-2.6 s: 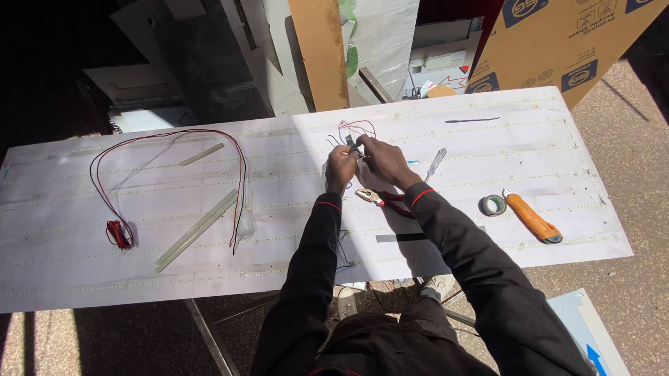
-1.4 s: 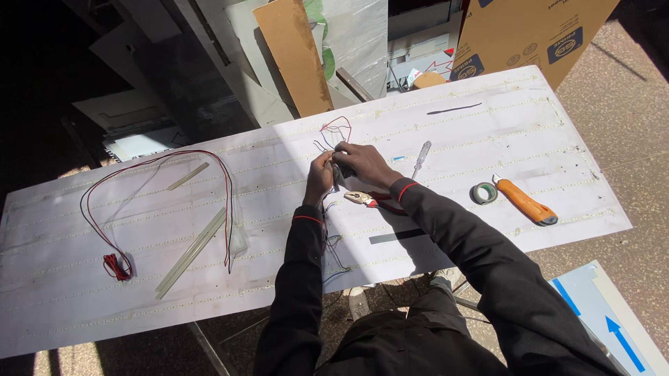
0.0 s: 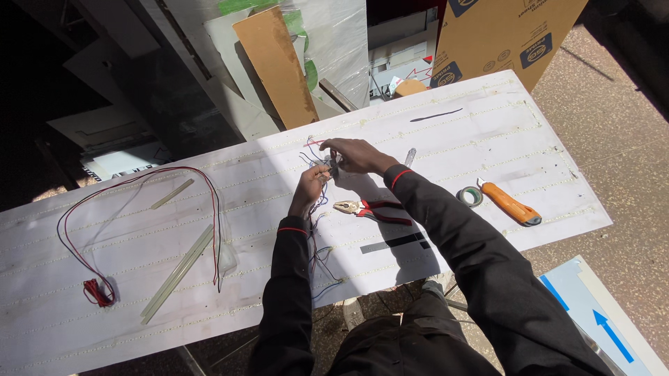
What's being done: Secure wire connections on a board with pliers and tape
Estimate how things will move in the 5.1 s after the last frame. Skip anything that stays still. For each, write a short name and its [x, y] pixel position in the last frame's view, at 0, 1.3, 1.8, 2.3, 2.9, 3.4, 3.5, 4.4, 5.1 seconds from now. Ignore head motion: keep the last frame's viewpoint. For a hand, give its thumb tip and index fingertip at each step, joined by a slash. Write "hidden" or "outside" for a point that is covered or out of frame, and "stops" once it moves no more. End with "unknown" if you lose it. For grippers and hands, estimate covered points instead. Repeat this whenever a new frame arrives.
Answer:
strip of black electrical tape: [333, 165] [325, 157] [336, 161] [327, 169] [321, 163] [327, 151] [325, 152] [325, 157] [325, 163]
left hand: [329, 170]/[334, 171] [330, 176]/[321, 164] [329, 170]/[331, 168] [322, 172]/[327, 174] [325, 176]/[327, 169] [322, 173]/[326, 164] [324, 168]/[329, 166] [315, 161]/[322, 166] [320, 170]/[322, 160]
right hand: [341, 164]/[320, 148] [334, 162]/[333, 156] [329, 165]/[327, 165] [330, 162]/[323, 157] [329, 166]/[330, 159] [323, 154]/[316, 128] [328, 159]/[312, 139] [330, 164]/[316, 151] [329, 165]/[331, 168]

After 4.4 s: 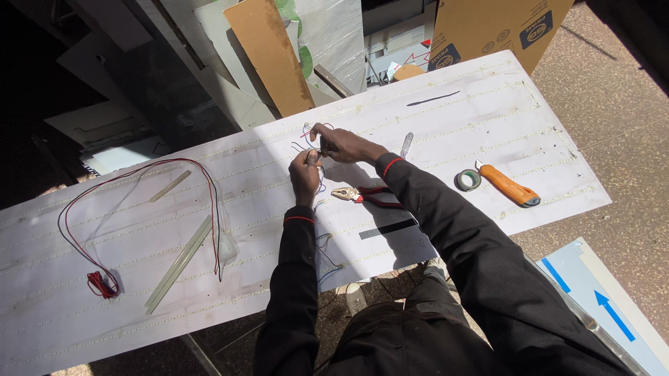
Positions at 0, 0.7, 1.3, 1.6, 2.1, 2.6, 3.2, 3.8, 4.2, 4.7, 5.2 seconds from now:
strip of black electrical tape: [322, 147] [323, 154] [324, 166] [322, 152] [321, 148] [324, 155] [323, 151] [322, 148] [327, 156] [323, 151] [323, 152]
left hand: [312, 152]/[319, 156] [317, 161]/[319, 151] [319, 163]/[321, 162] [319, 165]/[321, 162] [318, 165]/[320, 155] [322, 157]/[324, 164] [321, 157]/[326, 154] [322, 160]/[322, 153] [326, 156]/[329, 157] [321, 158]/[322, 152] [319, 162]/[320, 153]
right hand: [327, 154]/[313, 141] [326, 155]/[329, 159] [329, 162]/[322, 160] [327, 153]/[323, 152] [319, 152]/[321, 146] [335, 150]/[320, 142] [325, 149]/[325, 150] [323, 146]/[328, 141] [339, 156]/[318, 139] [330, 147]/[322, 143] [329, 149]/[326, 144]

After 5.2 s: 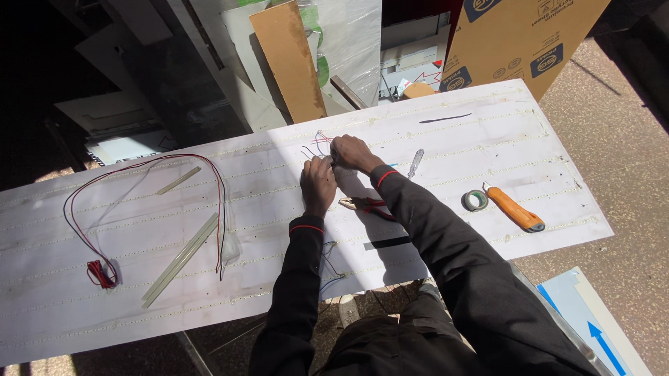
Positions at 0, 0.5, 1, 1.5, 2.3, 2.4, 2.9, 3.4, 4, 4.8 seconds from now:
left hand: [329, 170]/[330, 161] [327, 166]/[334, 165] [329, 164]/[331, 160] [325, 161]/[323, 155] [329, 167]/[325, 161] [324, 163]/[323, 162] [331, 171]/[330, 167] [330, 168]/[332, 165] [382, 220]/[386, 216] [425, 251]/[428, 253]
right hand: [339, 159]/[336, 153] [341, 157]/[327, 152] [339, 158]/[328, 149] [339, 161]/[330, 150] [337, 162]/[330, 160] [333, 162]/[329, 163] [329, 166]/[325, 153] [396, 194]/[393, 190] [471, 221]/[468, 218] [465, 225]/[461, 219]

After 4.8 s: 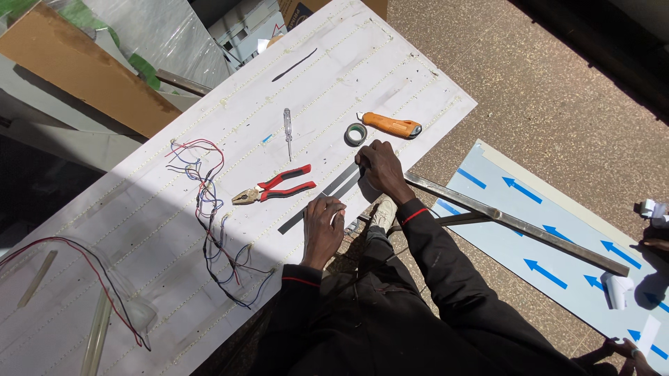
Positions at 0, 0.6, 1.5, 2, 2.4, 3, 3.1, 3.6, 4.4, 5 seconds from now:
strip of black electrical tape: [348, 185] [341, 195] [339, 197] [333, 211] [326, 202] [311, 207] [311, 215] [237, 223] [221, 211] [201, 191]
left hand: [340, 211]/[344, 211] [342, 214]/[347, 213] [341, 216]/[344, 212] [348, 212]/[344, 205] [334, 200]/[327, 196] [307, 190]/[310, 192] [300, 191]/[303, 194] [266, 198]/[263, 198] [208, 187]/[205, 185] [198, 174]/[198, 177]
right hand: [367, 165]/[361, 162] [365, 165]/[360, 160] [365, 177]/[358, 173] [344, 188]/[336, 191] [337, 195]/[329, 193] [337, 188]/[327, 179] [346, 170]/[338, 159] [268, 203]/[257, 187] [278, 197]/[279, 199] [255, 192]/[258, 195]

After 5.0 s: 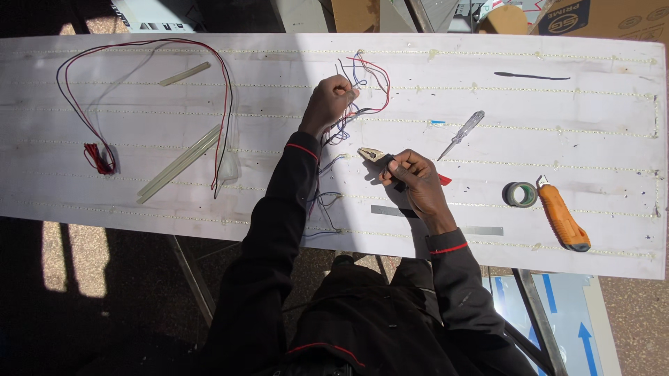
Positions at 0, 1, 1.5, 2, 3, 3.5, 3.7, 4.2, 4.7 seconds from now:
strip of black electrical tape: [386, 163] [374, 151] [358, 94] [345, 87] [332, 114] [331, 112] [331, 112] [335, 119] [330, 114]
left hand: [353, 94]/[351, 96] [329, 77]/[344, 63] [334, 94]/[334, 86] [332, 90]/[334, 83] [318, 113]/[311, 105] [326, 116]/[326, 113] [326, 116]/[319, 102] [324, 119]/[334, 114] [336, 122]/[339, 121]
right hand: [390, 162]/[389, 166] [378, 149]/[381, 154] [354, 94]/[357, 97] [344, 88]/[344, 90] [327, 114]/[329, 117] [329, 108]/[332, 112] [330, 110]/[331, 114] [327, 118]/[330, 125] [324, 93]/[326, 106]

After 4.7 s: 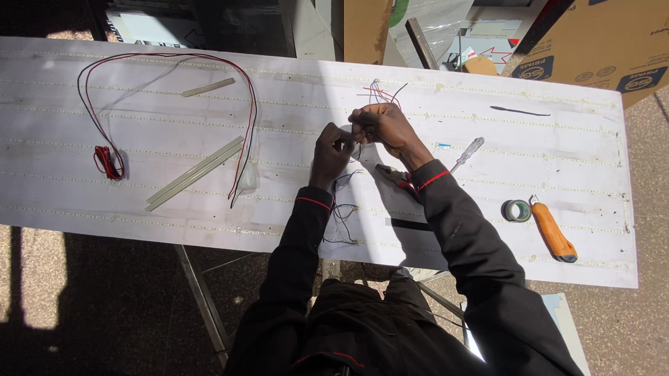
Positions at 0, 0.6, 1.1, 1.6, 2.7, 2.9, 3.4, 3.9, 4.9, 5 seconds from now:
strip of black electrical tape: [354, 131] [347, 121] [357, 122] [361, 127] [360, 116] [360, 114] [367, 131] [366, 131] [355, 108] [357, 114]
left hand: [352, 141]/[355, 140] [347, 133]/[340, 119] [354, 140]/[353, 139] [352, 124]/[356, 125] [361, 127]/[353, 119] [360, 129]/[362, 125] [358, 124]/[358, 125] [351, 122]/[349, 126] [356, 132]/[363, 125] [353, 132]/[358, 125]
right hand: [351, 112]/[352, 123] [340, 108]/[338, 112] [349, 102]/[360, 88] [363, 120]/[347, 105] [358, 112]/[355, 116] [358, 114]/[356, 115] [372, 120]/[353, 92] [366, 122]/[363, 118] [361, 107]/[358, 114] [362, 99]/[367, 92]

